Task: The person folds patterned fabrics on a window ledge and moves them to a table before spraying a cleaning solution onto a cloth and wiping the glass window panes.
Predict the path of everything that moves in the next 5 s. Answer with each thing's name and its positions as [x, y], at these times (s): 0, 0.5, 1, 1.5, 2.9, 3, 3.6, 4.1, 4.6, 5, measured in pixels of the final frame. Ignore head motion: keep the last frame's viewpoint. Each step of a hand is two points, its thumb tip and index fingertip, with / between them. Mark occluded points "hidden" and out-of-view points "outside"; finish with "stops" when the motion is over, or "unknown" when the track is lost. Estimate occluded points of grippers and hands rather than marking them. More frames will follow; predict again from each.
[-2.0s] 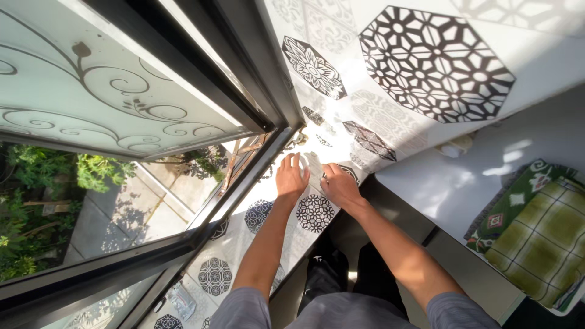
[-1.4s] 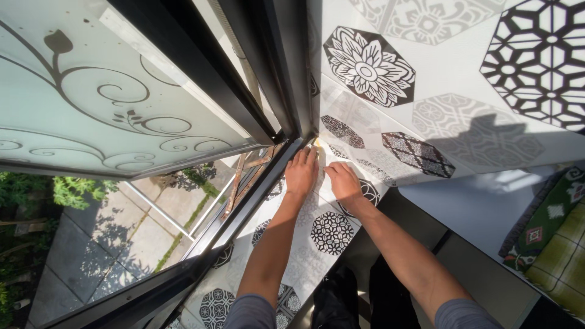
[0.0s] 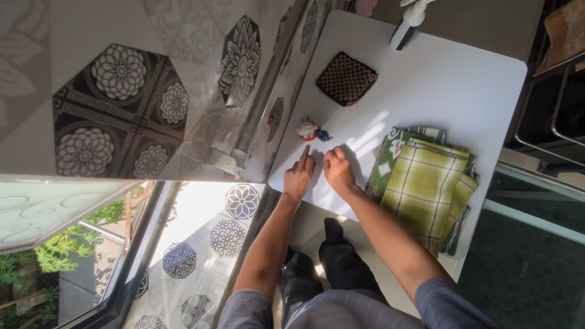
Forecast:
silver foil packet: outside outside outside outside outside outside outside outside outside [313, 284]
left hand: [312, 166]/[310, 165] [299, 185]/[292, 173] outside outside outside outside outside outside outside outside
right hand: [328, 160]/[327, 159] [311, 182]/[311, 172] [205, 311]/[189, 301] outside outside outside outside outside outside [316, 315]/[318, 305]

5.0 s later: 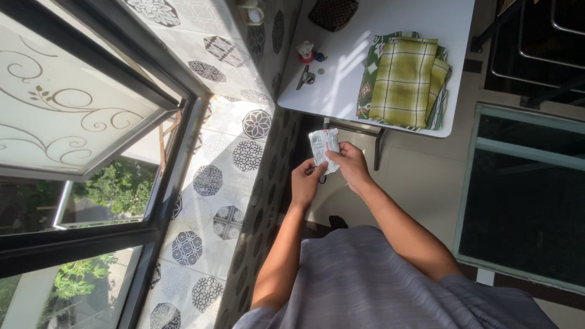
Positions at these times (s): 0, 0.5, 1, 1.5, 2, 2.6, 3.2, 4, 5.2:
white-topped spray bottle: hidden outside outside outside outside outside outside [287, 47] [210, 208]
brown checkered woven cloth: [333, 13] [333, 13] [333, 13] [333, 13] [333, 13] [333, 10] outside [275, 62] [159, 273]
silver foil packet: [324, 149] [335, 102] [343, 72] [346, 61] [345, 67] stops
black carabiner: [322, 177] [327, 115] [330, 71] hidden hidden hidden hidden hidden [323, 85]
left hand: [325, 164]/[325, 162] [333, 99]/[333, 101] [341, 64]/[336, 65] [353, 33]/[345, 15] [355, 12]/outside [347, 9]/outside outside [278, 65]/[269, 42] [161, 290]/[143, 289]
right hand: [329, 153]/[329, 149] [336, 92]/[336, 94] [344, 59]/[352, 65] [360, 20]/[368, 14] outside outside outside [309, 14]/outside [195, 234]/[179, 222]

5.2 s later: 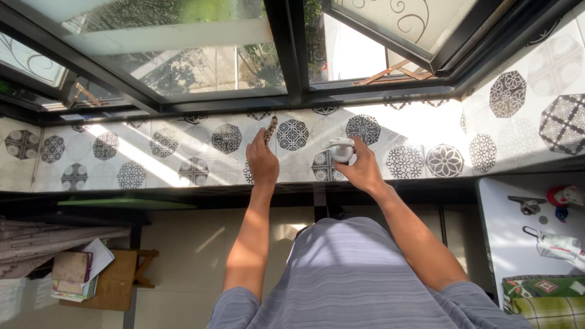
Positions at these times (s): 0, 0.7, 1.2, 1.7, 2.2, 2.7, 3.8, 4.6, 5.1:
white-topped spray bottle: [341, 151] [302, 127] [298, 139] [256, 132] [244, 134] [206, 108] [218, 119] [164, 121] [150, 141]
brown checkered woven cloth: [271, 130] [277, 147] [270, 149] [270, 149] [270, 149] [270, 149] [243, 145] [140, 131] [208, 145]
left hand: [266, 145]/[263, 128] [280, 164]/[286, 145] [292, 165]/[294, 133] [265, 163]/[270, 150] [249, 161]/[240, 129] [196, 149]/[184, 129] [244, 167]/[238, 146] [175, 143]/[148, 100] [157, 137]/[149, 123]
right hand: [334, 164]/[340, 142] [287, 135]/[298, 118] [280, 134]/[298, 126] [231, 133]/[242, 97] [226, 130]/[231, 109] [190, 106]/[194, 86] [203, 115]/[210, 97] [154, 127]/[174, 98] [219, 142]/[237, 148]

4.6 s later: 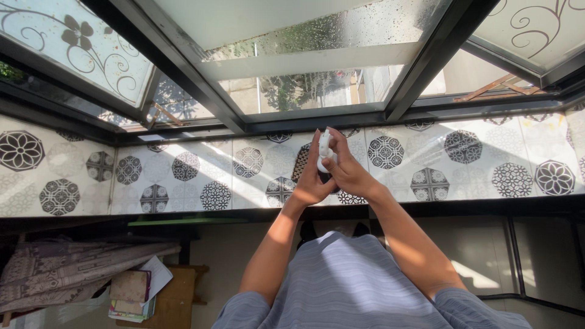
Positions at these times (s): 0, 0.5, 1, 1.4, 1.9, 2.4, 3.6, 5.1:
white-topped spray bottle: [325, 154] [284, 170] [271, 172] [291, 159] [337, 148] [384, 128] [364, 112] [313, 141]
brown checkered woven cloth: [303, 164] [314, 168] [326, 164] [331, 157] [331, 157] [331, 157] [331, 157] [395, 96]
left hand: [338, 177]/[317, 133] [294, 166]/[283, 151] [282, 166]/[276, 156] [304, 162]/[282, 136] [345, 170]/[331, 136] [378, 169]/[374, 133] [351, 160]/[339, 127] [325, 140]/[315, 118]
right hand: [322, 161]/[331, 128] [327, 165]/[341, 170] [337, 169]/[345, 174] [299, 173]/[303, 144] [334, 140]/[335, 130] [363, 124]/[375, 102] [349, 119]/[365, 95] [390, 118]/[410, 103]

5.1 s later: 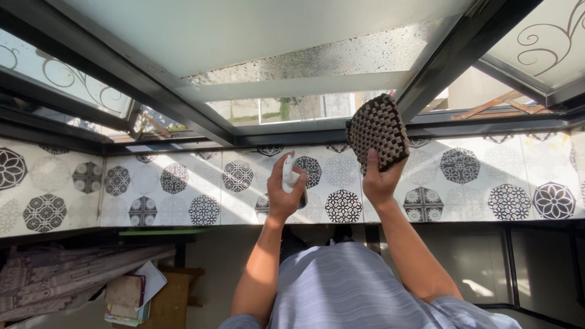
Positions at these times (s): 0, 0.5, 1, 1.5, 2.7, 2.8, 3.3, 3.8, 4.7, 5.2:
white-topped spray bottle: [291, 177] [271, 132] [269, 124] [266, 140] [255, 160] [257, 160] [253, 163] [251, 166] [195, 175] [241, 164]
brown checkered woven cloth: [378, 133] [360, 58] [360, 59] [340, 84] [295, 108] [292, 104] [283, 101] [357, 103] [251, 121] [350, 106]
left hand: [304, 176]/[293, 153] [289, 132]/[278, 101] [287, 125]/[276, 95] [284, 140]/[273, 112] [272, 163]/[264, 136] [274, 164]/[266, 136] [269, 165]/[261, 139] [267, 169]/[258, 142] [210, 176]/[204, 154] [256, 168]/[249, 143]
right hand: [372, 154]/[394, 139] [319, 75]/[325, 54] [329, 67]/[332, 47] [324, 98]/[327, 77] [300, 111]/[309, 103] [310, 96]/[313, 91] [307, 95]/[298, 72] [368, 118]/[372, 105] [246, 136]/[244, 111] [330, 114]/[352, 99]

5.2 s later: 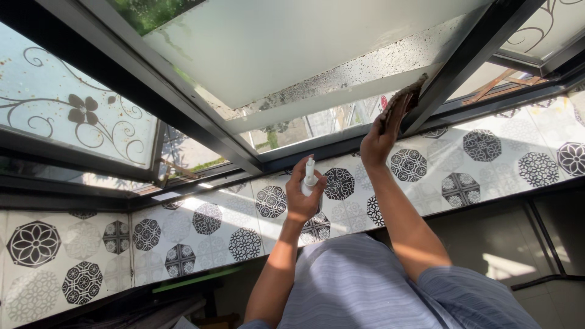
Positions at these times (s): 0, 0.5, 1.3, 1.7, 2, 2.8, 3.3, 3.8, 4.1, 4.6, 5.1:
white-topped spray bottle: [309, 178] [318, 171] [321, 165] [324, 154] [313, 161] [334, 112] [318, 124] [307, 141] [311, 140] [270, 160] [264, 141]
brown checkered woven cloth: [403, 103] [362, 127] [370, 124] [471, 43] [326, 22] outside outside [378, 18] outside [291, 53] outside
left hand: [326, 179]/[312, 157] [334, 169]/[319, 149] [338, 162]/[322, 142] [343, 153]/[325, 127] [334, 158]/[314, 133] [356, 107]/[343, 81] [337, 117]/[329, 104] [327, 133]/[320, 120] [332, 132]/[323, 115] [286, 151]/[285, 149] [282, 133]/[266, 109]
right hand: [380, 116]/[401, 97] [367, 137]/[370, 120] [374, 137]/[374, 120] [426, 83]/[465, 44] [296, 60]/[282, 41] [388, 24]/outside [370, 11]/outside [348, 56]/[343, 32] [357, 17]/outside [275, 89]/[258, 69] [325, 47]/outside

